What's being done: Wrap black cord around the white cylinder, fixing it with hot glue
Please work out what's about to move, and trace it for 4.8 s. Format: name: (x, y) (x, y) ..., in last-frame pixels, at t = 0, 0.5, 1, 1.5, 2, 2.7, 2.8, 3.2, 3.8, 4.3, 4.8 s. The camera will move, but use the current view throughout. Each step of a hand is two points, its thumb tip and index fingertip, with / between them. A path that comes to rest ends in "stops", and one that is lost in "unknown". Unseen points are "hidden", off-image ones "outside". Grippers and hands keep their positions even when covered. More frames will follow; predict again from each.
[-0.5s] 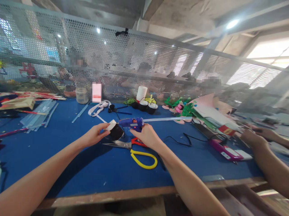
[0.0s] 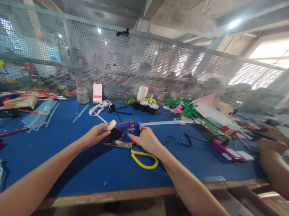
white cylinder wrapped in black cord: (115, 131) (116, 130) (116, 130) (116, 130) (115, 132) (116, 130) (116, 130) (116, 129) (120, 132) (121, 136) (122, 138)
blue hot glue gun: (130, 127) (133, 123) (133, 122) (133, 123) (132, 125) (137, 117) (139, 117) (136, 124) (141, 126) hidden hidden
left hand: (111, 131)/(114, 129) (111, 131)/(115, 128) (112, 131)/(115, 125) (111, 131)/(115, 127) (111, 131)/(114, 129) (111, 131)/(114, 128) (111, 131)/(113, 128) (111, 131)/(114, 129) (114, 134)/(119, 130) (115, 137)/(122, 133) (116, 138)/(123, 136)
right hand: (130, 133)/(133, 138) (131, 130)/(134, 134) (131, 129)/(136, 134) (131, 131)/(135, 135) (130, 132)/(133, 135) (135, 123)/(136, 124) (137, 121)/(139, 124) (136, 122)/(139, 124) (124, 128)/(125, 131) (127, 126)/(126, 128) (127, 127)/(126, 127)

